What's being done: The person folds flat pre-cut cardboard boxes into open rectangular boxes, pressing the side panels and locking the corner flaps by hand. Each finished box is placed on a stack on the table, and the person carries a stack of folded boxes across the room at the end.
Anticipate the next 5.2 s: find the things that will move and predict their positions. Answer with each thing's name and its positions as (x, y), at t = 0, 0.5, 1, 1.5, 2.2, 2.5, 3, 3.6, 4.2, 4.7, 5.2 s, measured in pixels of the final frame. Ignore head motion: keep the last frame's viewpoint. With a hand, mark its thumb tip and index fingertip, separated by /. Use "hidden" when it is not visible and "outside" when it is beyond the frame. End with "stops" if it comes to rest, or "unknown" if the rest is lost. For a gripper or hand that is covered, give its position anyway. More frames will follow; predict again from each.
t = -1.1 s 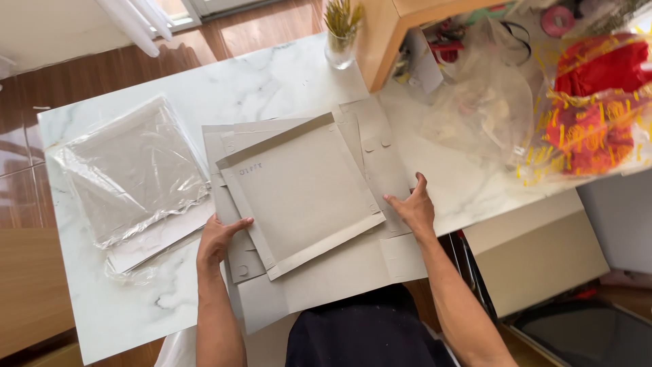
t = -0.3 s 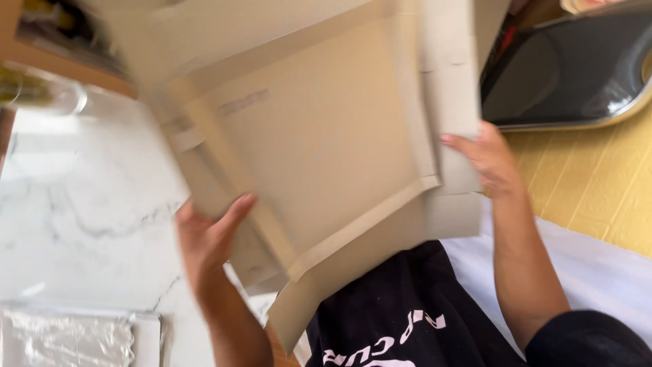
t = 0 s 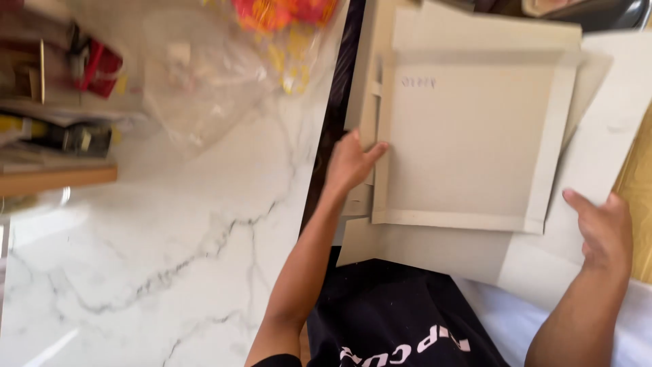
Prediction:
stack of flat grey cardboard box blanks: (479, 148) (426, 104) (388, 68) stops
left hand: (388, 146)/(373, 137) (379, 79)/(361, 64) (398, 86)/(388, 85) (329, 187)/(323, 189) outside outside outside outside outside outside outside
right hand: (563, 191)/(570, 183) (509, 104)/(515, 100) (440, 80)/(437, 72) (396, 142)/(392, 138) (296, 301)/(305, 300) outside outside outside outside outside outside

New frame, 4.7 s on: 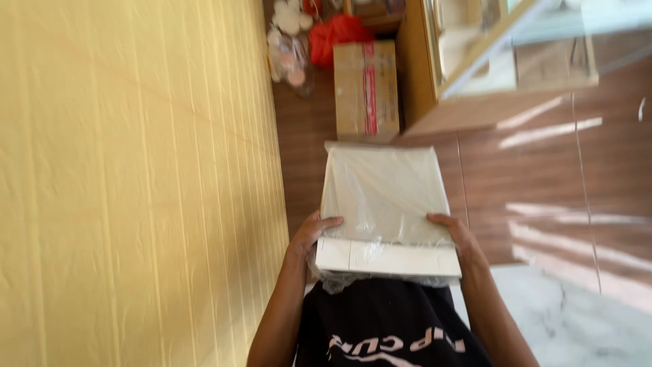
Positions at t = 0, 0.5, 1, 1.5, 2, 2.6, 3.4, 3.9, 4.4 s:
plastic-wrapped pack of flat white boxes: (385, 212) (370, 128) (355, 123) (358, 140) (373, 152) (390, 205) (382, 366) (368, 353) outside
left hand: (340, 217)/(341, 210) (326, 118)/(328, 117) (325, 88)/(326, 100) (350, 89)/(346, 101) (362, 100)/(357, 113) (391, 165)/(385, 169) outside unknown
right hand: (429, 215)/(420, 217) (416, 114)/(406, 124) (394, 126)/(385, 134) (382, 165)/(372, 166) (404, 189)/(397, 186) (405, 250)/(395, 242) (329, 354)/(329, 333) (333, 350)/(337, 336) outside

